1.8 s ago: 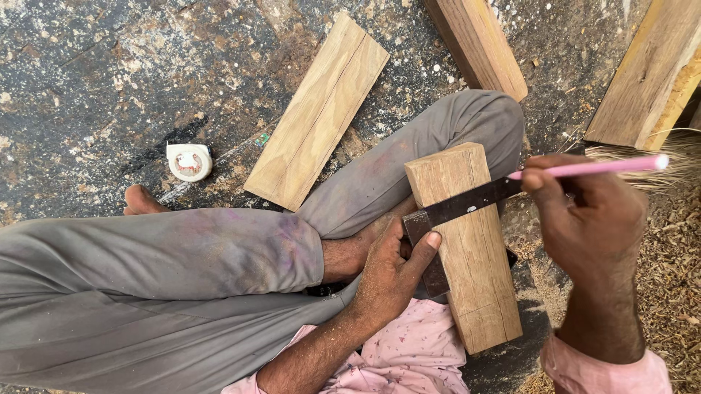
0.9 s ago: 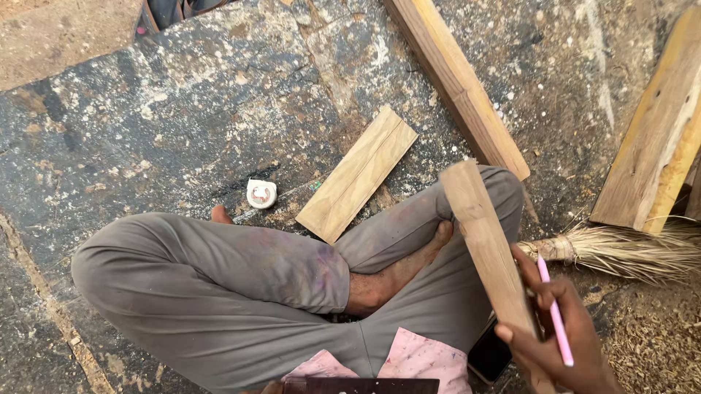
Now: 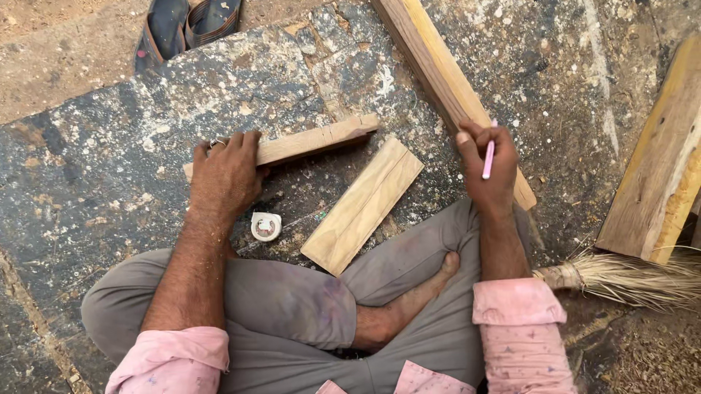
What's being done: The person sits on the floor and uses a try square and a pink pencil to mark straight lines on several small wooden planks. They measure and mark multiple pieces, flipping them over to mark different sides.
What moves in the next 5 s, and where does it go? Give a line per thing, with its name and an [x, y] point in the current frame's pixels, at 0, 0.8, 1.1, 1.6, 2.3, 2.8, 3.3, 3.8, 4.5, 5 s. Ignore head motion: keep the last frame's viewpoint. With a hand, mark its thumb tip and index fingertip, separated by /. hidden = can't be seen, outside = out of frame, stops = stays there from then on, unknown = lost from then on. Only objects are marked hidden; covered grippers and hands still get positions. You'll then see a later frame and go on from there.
pink pencil: [490, 151] [384, 184] [395, 190] [413, 186] [522, 333] [463, 319] [554, 330] [559, 336] [540, 279] [496, 226]
pale yellow wooden plank: [363, 206] [352, 191] [348, 198] [345, 194] [434, 276] [425, 273] [419, 272] [416, 260] [441, 208] [409, 178]
left hand: [266, 173]/[254, 135] [286, 243]/[269, 221] [320, 262]/[288, 215] [321, 235]/[300, 215] [381, 287]/[382, 285] [373, 281]/[372, 278] [362, 272]/[367, 273] [370, 283]/[359, 217] [392, 296]/[369, 242] [391, 290]/[376, 257]
right hand: [463, 134]/[479, 141] [390, 191]/[381, 182] [392, 201]/[390, 193] [393, 203]/[404, 188] [489, 325]/[515, 322] [445, 313]/[439, 304] [534, 313]/[531, 302] [532, 324]/[544, 317] [531, 268]/[537, 263] [449, 217]/[484, 205]

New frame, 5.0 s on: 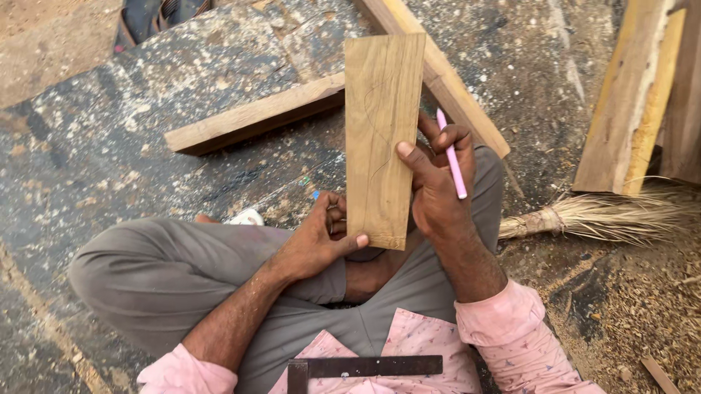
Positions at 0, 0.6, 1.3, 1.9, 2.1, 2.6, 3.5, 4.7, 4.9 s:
pink pencil: [451, 153] [447, 158] [440, 148] [441, 146] [442, 144] [441, 139] [287, 188] [372, 123] [373, 121]
thick brown wooden plank: [266, 114] [266, 114] [259, 112] [273, 128] [275, 127] [275, 131] [248, 147] [270, 139] [274, 138]
pale yellow wooden plank: [381, 142] [389, 155] [394, 144] [395, 139] [394, 139] [392, 131] [285, 163] [287, 155] [283, 156]
left hand: [364, 237]/[349, 211] [357, 224]/[348, 207] [246, 136]/[232, 107] [263, 156]/[250, 127] [265, 153]/[251, 130] [269, 167]/[244, 123] [224, 167]/[185, 193] [231, 179]/[190, 189] [229, 181]/[194, 196]
right hand: [407, 150]/[439, 136] [409, 148]/[437, 138] [413, 141]/[434, 136] [413, 137]/[436, 132] [414, 137]/[435, 131] [411, 136]/[435, 127] [283, 194]/[278, 187] [347, 123]/[364, 119] [345, 124]/[366, 123]

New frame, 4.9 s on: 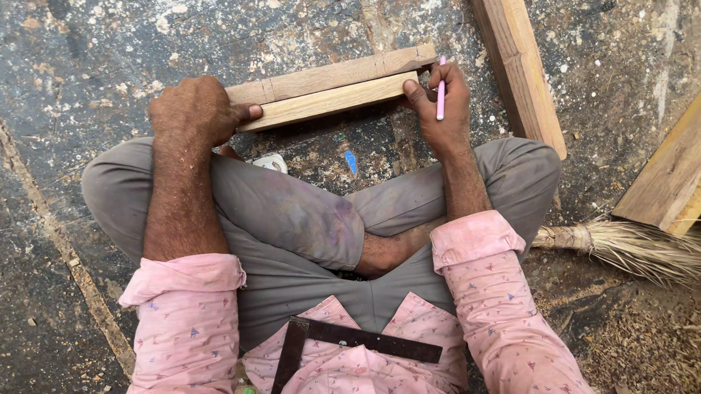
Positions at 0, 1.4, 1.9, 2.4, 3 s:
left hand: [260, 114]/[218, 120] [246, 127]/[223, 135] [235, 119]/[226, 119] [241, 115]/[230, 125] [240, 115]/[231, 127]
right hand: [408, 82]/[432, 87] [420, 77]/[438, 80] [424, 75]/[437, 80] [416, 80]/[436, 80] [414, 80]/[434, 78]

